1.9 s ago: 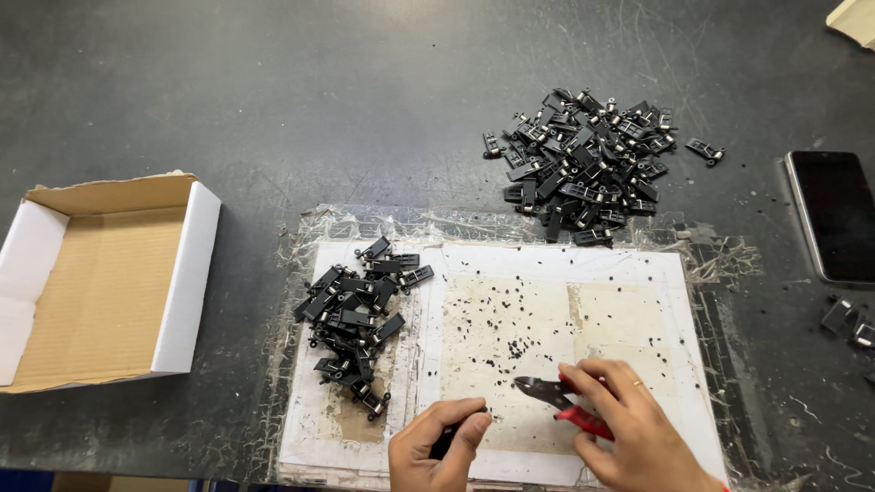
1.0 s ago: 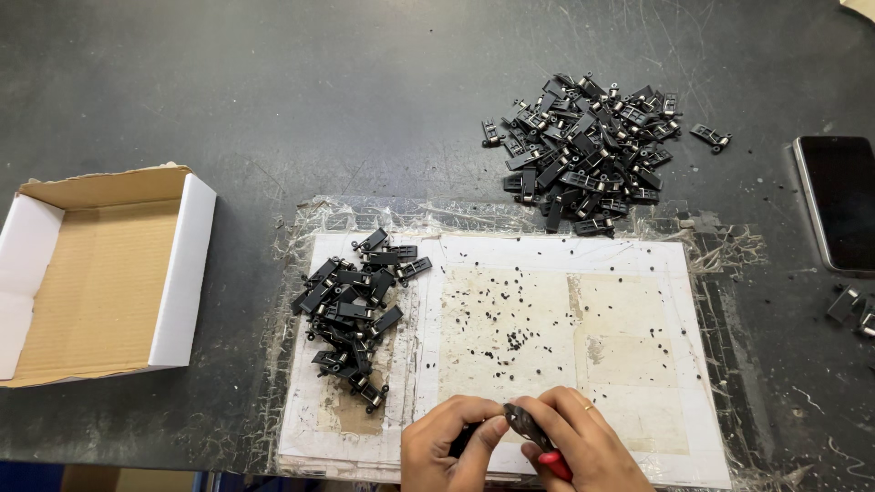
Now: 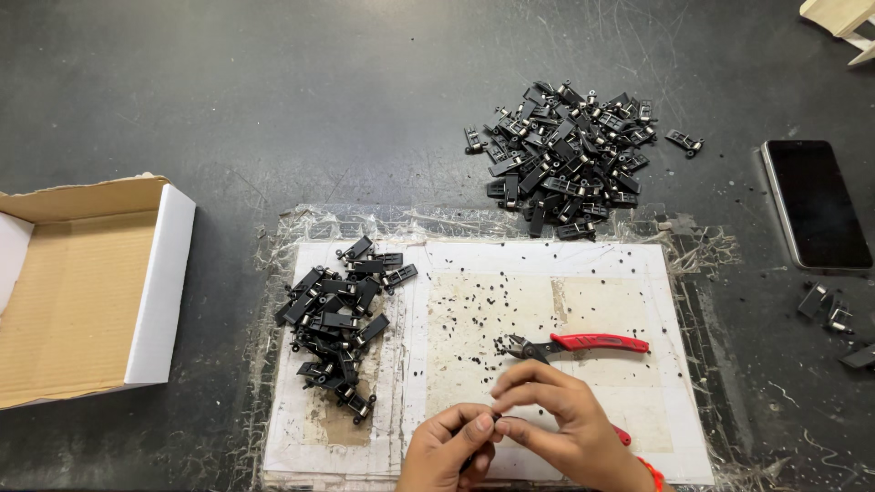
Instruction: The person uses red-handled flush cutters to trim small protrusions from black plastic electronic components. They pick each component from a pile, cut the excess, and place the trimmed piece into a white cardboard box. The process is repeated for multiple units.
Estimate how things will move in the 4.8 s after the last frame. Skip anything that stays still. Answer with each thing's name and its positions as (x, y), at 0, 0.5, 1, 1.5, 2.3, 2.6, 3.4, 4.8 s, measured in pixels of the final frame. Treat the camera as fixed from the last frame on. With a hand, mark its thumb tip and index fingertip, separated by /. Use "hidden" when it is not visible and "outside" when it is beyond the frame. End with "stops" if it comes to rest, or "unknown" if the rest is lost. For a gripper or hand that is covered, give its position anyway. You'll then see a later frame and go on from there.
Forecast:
red-handled flush cutters: (554, 355) (554, 355) (554, 355) (554, 355) (554, 355) (554, 355) (554, 355) (517, 433)
black plastic component with metal band: (481, 435) (465, 429) (473, 406) (481, 401) hidden hidden hidden hidden
black plastic component with metal band: hidden hidden hidden hidden (408, 349) (456, 385) (458, 421) (439, 436)
left hand: (484, 417)/(494, 421) (438, 381)/(453, 354) (471, 402)/(462, 375) (484, 409)/(478, 379) (420, 357)/(417, 343) (460, 397)/(457, 391) (487, 400)/(488, 384) (474, 417)/(472, 415)
right hand: (502, 429)/(500, 416) (481, 434)/(483, 421) (506, 409)/(500, 395) (513, 395)/(507, 388) (499, 364)/(486, 357) (480, 395)/(479, 396) (509, 408)/(487, 393) (531, 447)/(492, 392)

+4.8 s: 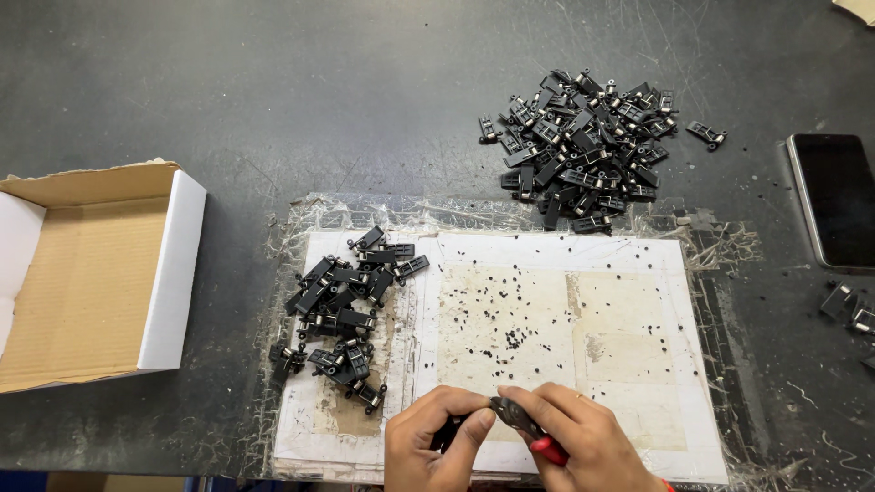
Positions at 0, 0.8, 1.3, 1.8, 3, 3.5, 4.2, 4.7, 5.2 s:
red-handled flush cutters: (530, 430) (528, 432) (553, 421) (561, 351) stops
black plastic component with metal band: (450, 430) (453, 435) (441, 423) (488, 434) (480, 408) (484, 405) (470, 406) (480, 409) hidden
left hand: (485, 413)/(483, 410) (487, 409)/(480, 401) (478, 403)/(478, 393) (492, 412)/(504, 411) (475, 403)/(468, 379) (489, 420)/(479, 394) (468, 402)/(458, 379) (483, 423)/(470, 399) (373, 355)/(344, 338)
right hand: (542, 444)/(504, 388) (511, 457)/(499, 383) (540, 450)/(522, 399) (516, 429)/(508, 397) (512, 402)/(503, 388) (517, 408)/(511, 400) (492, 398)/(497, 381) (501, 403)/(497, 404) (595, 283)/(591, 256)

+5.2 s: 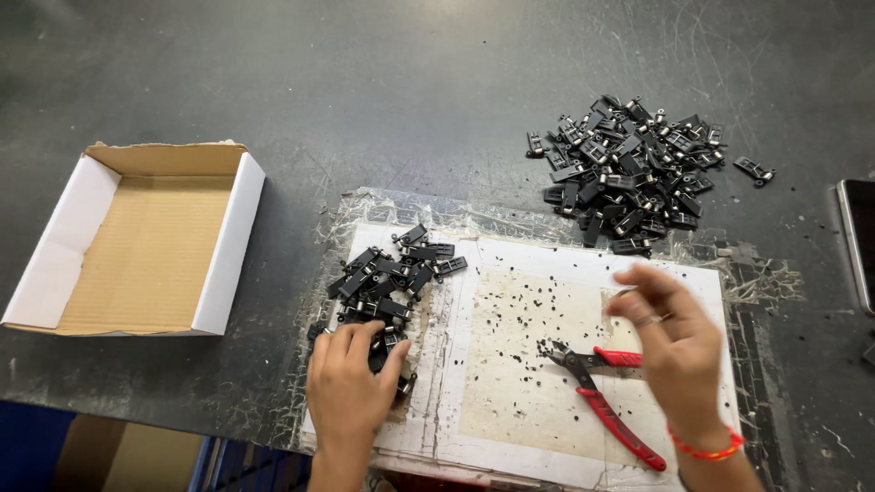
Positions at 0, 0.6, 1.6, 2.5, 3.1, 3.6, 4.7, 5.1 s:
red-handled flush cutters: (588, 369) (588, 369) (588, 369) (593, 385) (557, 433) (553, 434) (575, 368) (575, 368)
black plastic component with metal band: hidden (440, 351) hidden (474, 417) (468, 430) (465, 430) (500, 427) (460, 433)
left hand: (403, 347)/(377, 327) (431, 361)/(434, 345) (461, 370)/(472, 367) (512, 408)/(509, 397) (510, 421)/(508, 414) (505, 419)/(505, 411) (506, 422)/(509, 418) (465, 389)/(473, 366)
right hand: (631, 301)/(629, 275) (512, 389)/(506, 379) (546, 408)/(534, 428) (610, 430)/(595, 355) (554, 455)/(534, 389) (541, 458)/(531, 392) (538, 434)/(531, 399) (539, 403)/(535, 394)

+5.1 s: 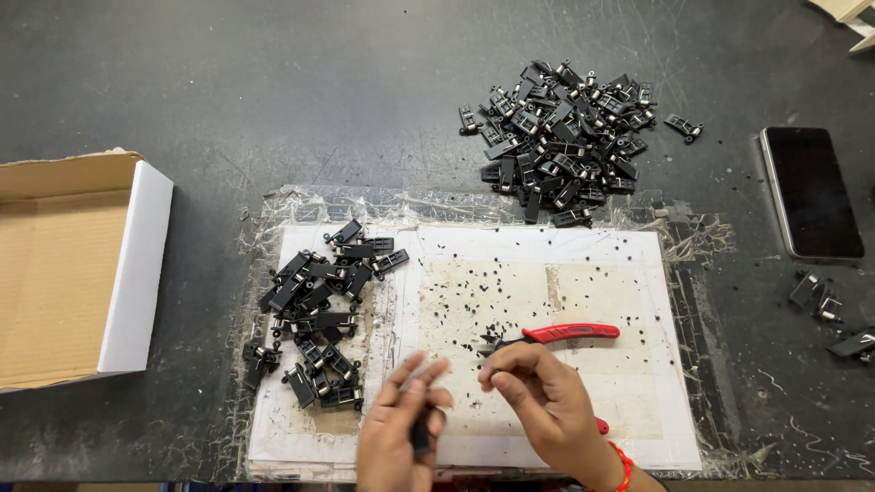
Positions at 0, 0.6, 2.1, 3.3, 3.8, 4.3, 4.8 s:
red-handled flush cutters: (525, 343) (525, 343) (525, 343) (525, 343) (525, 343) (525, 343) (541, 369)
black plastic component with metal band: (420, 429) (456, 405) hidden hidden hidden hidden hidden
black plastic component with metal band: hidden hidden (370, 347) (462, 450) (450, 434) (440, 420) (420, 418)
left hand: (421, 384)/(428, 359) (448, 398)/(442, 376) (381, 356)/(366, 337) (456, 391)/(457, 383) (446, 370)/(453, 365) (474, 393)/(475, 379) (458, 395)/(457, 387)
right hand: (491, 391)/(487, 382) (497, 407)/(489, 393) (534, 326)/(516, 317) (470, 432)/(476, 424) (480, 416)/(486, 419) (497, 400)/(474, 387) (548, 401)/(529, 339)

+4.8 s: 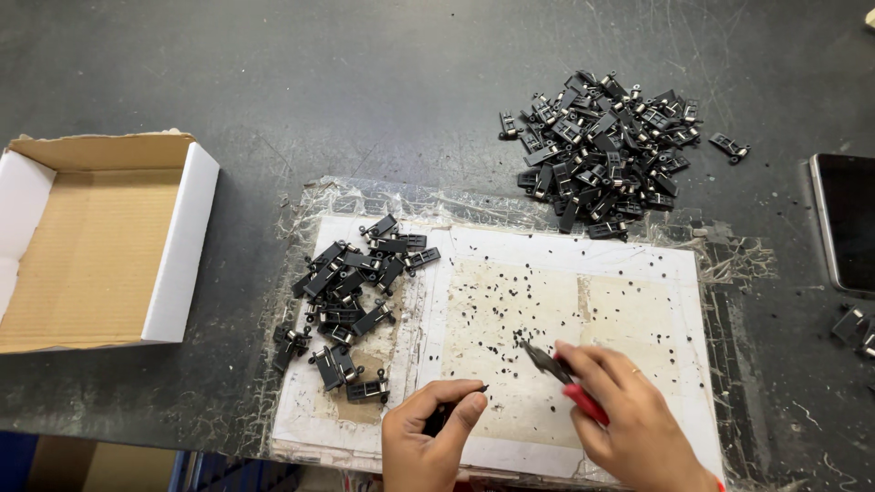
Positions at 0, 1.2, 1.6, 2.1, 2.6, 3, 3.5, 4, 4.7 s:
red-handled flush cutters: (569, 380) (531, 439) (526, 433) (549, 369) stops
black plastic component with metal band: (440, 417) (445, 434) (438, 431) (464, 417) (469, 418) (455, 441) (462, 435) (485, 420) hidden
black plastic component with metal band: (365, 391) (365, 391) (365, 391) (365, 391) (365, 391) (365, 391) (365, 391) (365, 391) (413, 396)
left hand: (479, 398)/(479, 390) (483, 420)/(484, 417) (474, 414)/(474, 410) (481, 410)/(490, 405) (476, 414)/(487, 412) (460, 391)/(468, 367) (468, 395)/(460, 373) (481, 413)/(476, 387) (400, 393)/(399, 367)
right hand: (570, 413)/(555, 349) (520, 459)/(506, 395) (530, 450)/(500, 392) (523, 413)/(518, 374) (532, 384)/(523, 356) (521, 414)/(519, 398) (499, 442)/(499, 424) (517, 415)/(513, 401) (641, 295)/(636, 266)

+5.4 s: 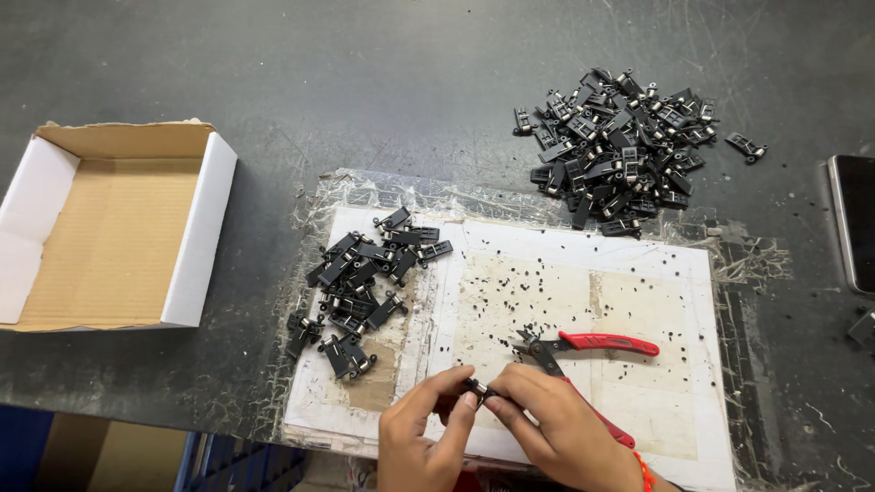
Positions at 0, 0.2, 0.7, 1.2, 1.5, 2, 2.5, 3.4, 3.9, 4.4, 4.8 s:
red-handled flush cutters: (555, 354) (555, 354) (555, 354) (555, 354) (556, 353) (566, 407) (547, 426) (562, 353) stops
black plastic component with metal band: (472, 391) (470, 406) (467, 412) (464, 419) (462, 423) (453, 416) (463, 431) (484, 425) (477, 418) (489, 396) (492, 402)
left hand: (467, 399)/(466, 373) (488, 390)/(492, 382) (501, 388)/(503, 386) (486, 397)/(499, 381) (496, 401)/(498, 391) (492, 400)/(491, 393) (499, 412)/(496, 407) (501, 411)/(512, 406) (468, 376)/(486, 361) (476, 395)/(469, 369) (489, 404)/(480, 377)
right hand: (492, 408)/(492, 398) (499, 423)/(498, 412) (522, 417)/(515, 429) (540, 403)/(515, 408) (548, 411)/(549, 355) (567, 435)/(534, 372) (544, 449)/(521, 387) (520, 429)/(515, 401) (496, 445)/(499, 426) (522, 413)/(514, 396) (523, 410)/(516, 393)

